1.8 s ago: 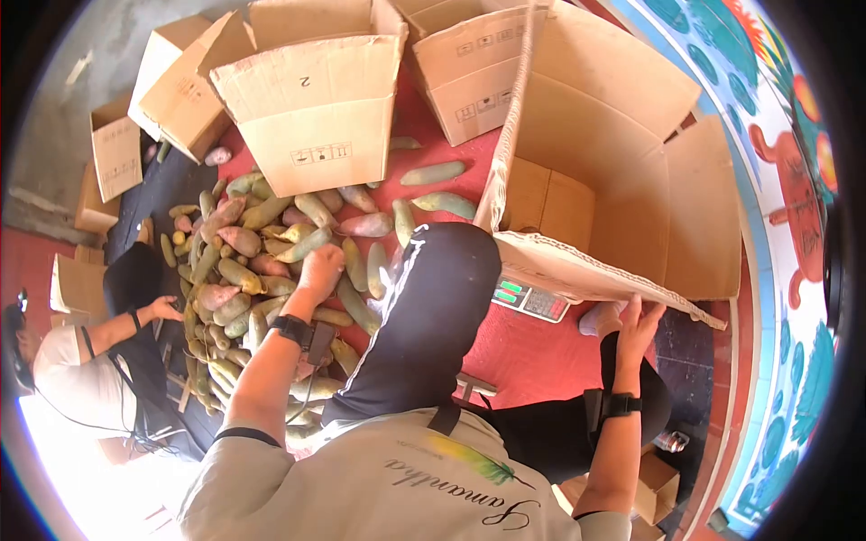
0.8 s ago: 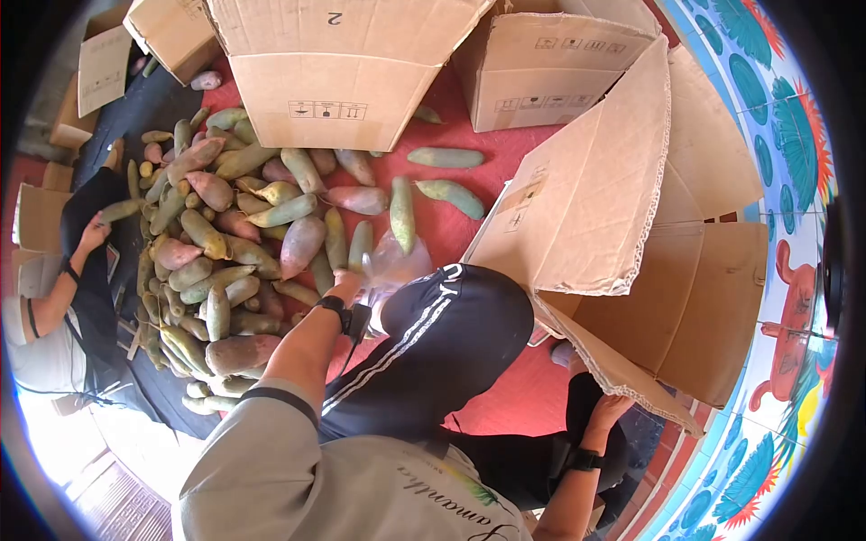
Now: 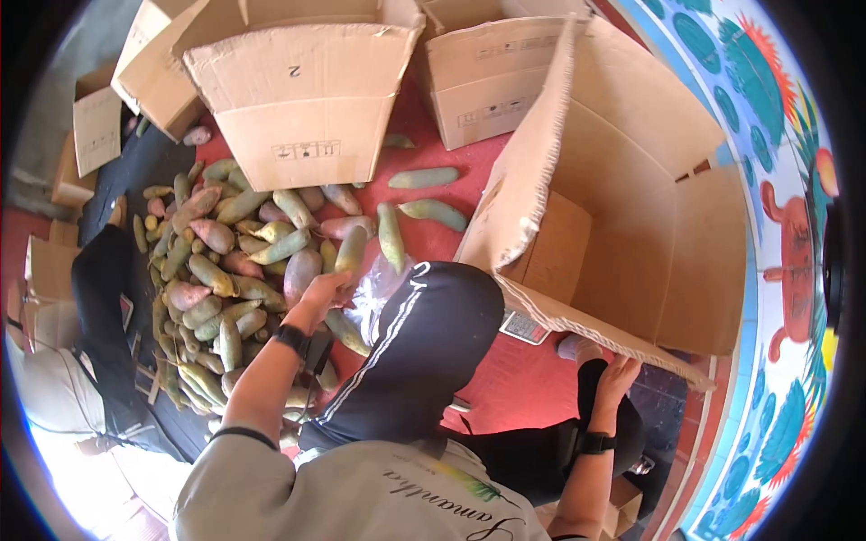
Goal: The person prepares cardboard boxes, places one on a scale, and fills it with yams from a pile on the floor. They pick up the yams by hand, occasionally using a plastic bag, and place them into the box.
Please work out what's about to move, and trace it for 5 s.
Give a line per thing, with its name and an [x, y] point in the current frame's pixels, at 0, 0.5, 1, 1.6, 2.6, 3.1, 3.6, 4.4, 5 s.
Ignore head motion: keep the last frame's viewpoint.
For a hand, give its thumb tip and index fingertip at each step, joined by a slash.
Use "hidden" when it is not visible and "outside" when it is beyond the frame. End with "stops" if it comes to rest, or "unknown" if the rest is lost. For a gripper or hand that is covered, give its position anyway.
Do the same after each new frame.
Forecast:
pale green yam with yellowish end: [350, 254] [373, 146] [600, 277] [602, 312] hidden hidden hidden hidden hidden
long gray-green yam: [229, 339] [229, 339] [229, 339] [229, 339] [229, 339] [229, 339] [229, 349] [272, 255] [608, 365]
left hand: [350, 274]/[352, 285] [360, 275]/[373, 241] [622, 300]/[636, 269] [620, 314]/[623, 307] [310, 296]/[311, 292] [304, 339]/[301, 333] [237, 334]/[235, 313] [199, 225]/[194, 160] [611, 322]/[621, 298]
right hand: [623, 349]/[627, 342] [633, 346]/[646, 339] [632, 345]/[649, 336] [631, 342]/[642, 336] stops

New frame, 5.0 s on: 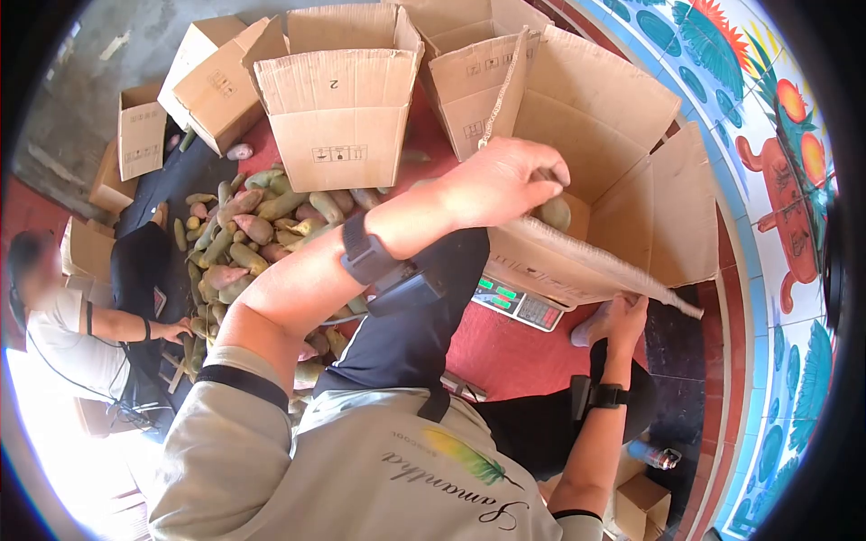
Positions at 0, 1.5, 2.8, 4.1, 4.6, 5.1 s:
light green tapered yam: [407, 227] [407, 227] [370, 227] hidden hidden hidden
left hand: [554, 193]/[560, 180] [423, 272]/[424, 255] [358, 225]/[364, 225] [464, 160]/[485, 149] [259, 301]/[255, 291] [264, 329]/[248, 316]
right hand: [621, 297]/[633, 286] [608, 305]/[616, 300] [613, 293]/[619, 290] [620, 293]/[634, 286] stops

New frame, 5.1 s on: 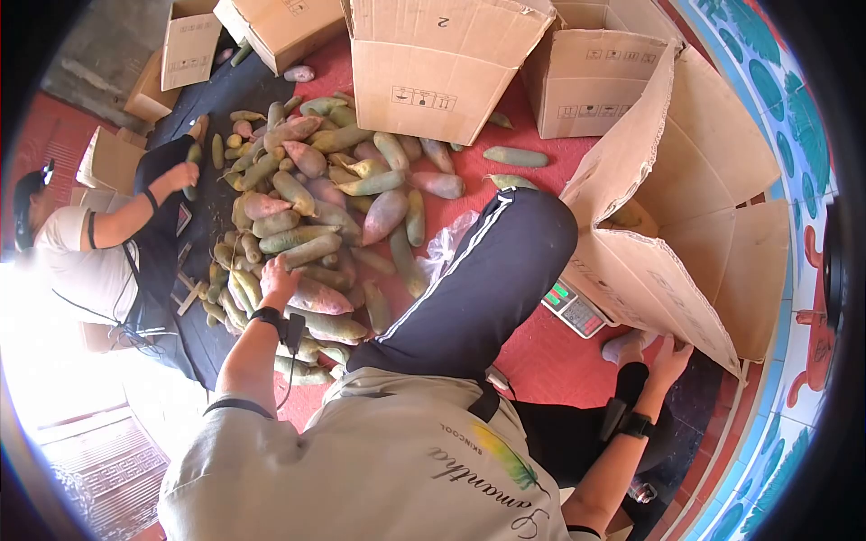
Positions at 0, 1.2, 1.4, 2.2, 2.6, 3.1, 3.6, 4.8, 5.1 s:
thick gray-green yam: [310, 250] [317, 240] [391, 155] hidden hidden hidden hidden hidden hidden
long gray-green yam: [294, 238] [294, 238] [294, 238] [294, 238] [294, 238] [294, 238] [294, 238] [626, 58] [734, 232]
left hand: [298, 273]/[282, 255] [325, 214]/[307, 190] [384, 157]/[365, 125] [697, 224]/[701, 215] [436, 137]/[437, 133] [324, 243]/[320, 226] [331, 257]/[330, 233] [675, 64]/[640, 2] [738, 237]/[750, 192]

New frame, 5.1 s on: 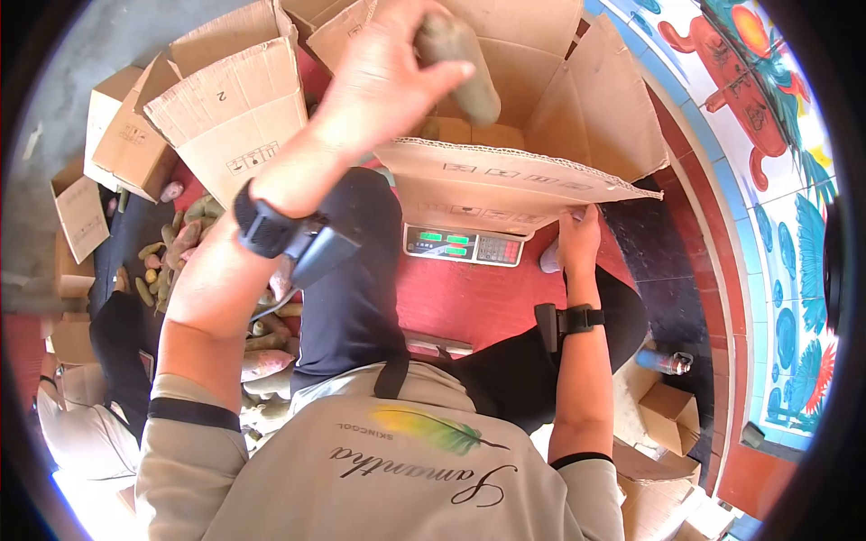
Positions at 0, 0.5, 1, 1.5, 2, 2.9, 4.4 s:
olive green yam: hidden hidden hidden [211, 329] [211, 329] [224, 156] hidden
left hand: [466, 67]/[449, 23] [368, 97]/[381, 84] [234, 258]/[233, 255] [247, 318]/[238, 302] [249, 320]/[247, 308] [152, 176]/[159, 167] [240, 172]/[249, 165]

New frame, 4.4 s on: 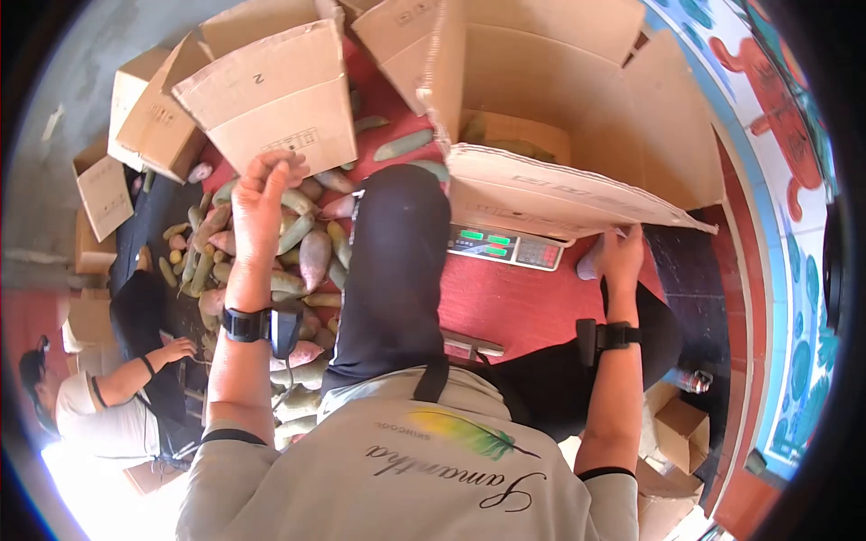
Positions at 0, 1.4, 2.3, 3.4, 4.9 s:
green yam with yellow tip: [217, 261] [217, 261] [223, 262] [498, 33] hidden
left hand: [284, 163]/[293, 155] [259, 286]/[263, 285] [245, 279]/[253, 278] outside/[414, 5] [270, 271]/[273, 269]
right hand: [611, 226]/[627, 215] [704, 249]/[694, 241] [693, 245]/[684, 237] [650, 223]/[649, 208] [630, 226]/[631, 224]

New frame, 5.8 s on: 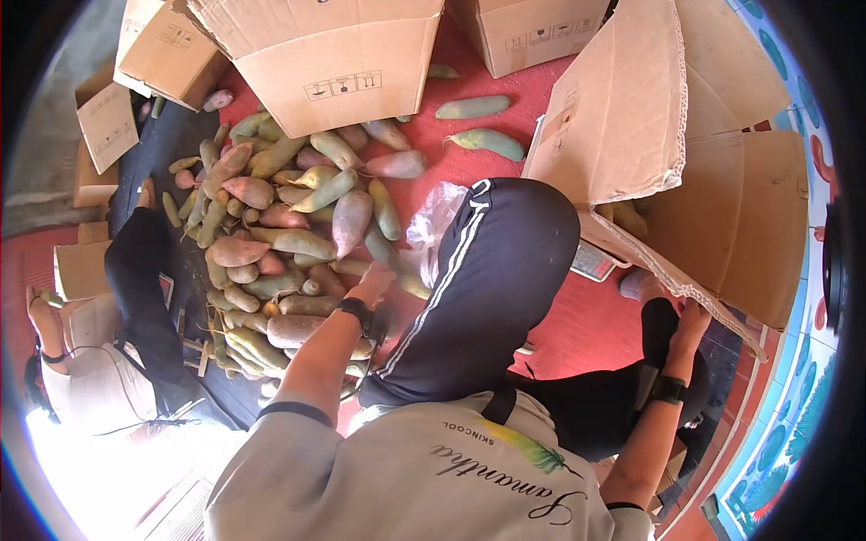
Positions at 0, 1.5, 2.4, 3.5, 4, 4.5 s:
large long curved green yam: [394, 264] [399, 269] [403, 89] [631, 121] [626, 176] [626, 176]
left hand: [397, 276]/[390, 272] [390, 260]/[372, 243] [233, 150]/[254, 94] [749, 196]/[727, 128] [746, 250]/[738, 198] [331, 213]/[326, 209]

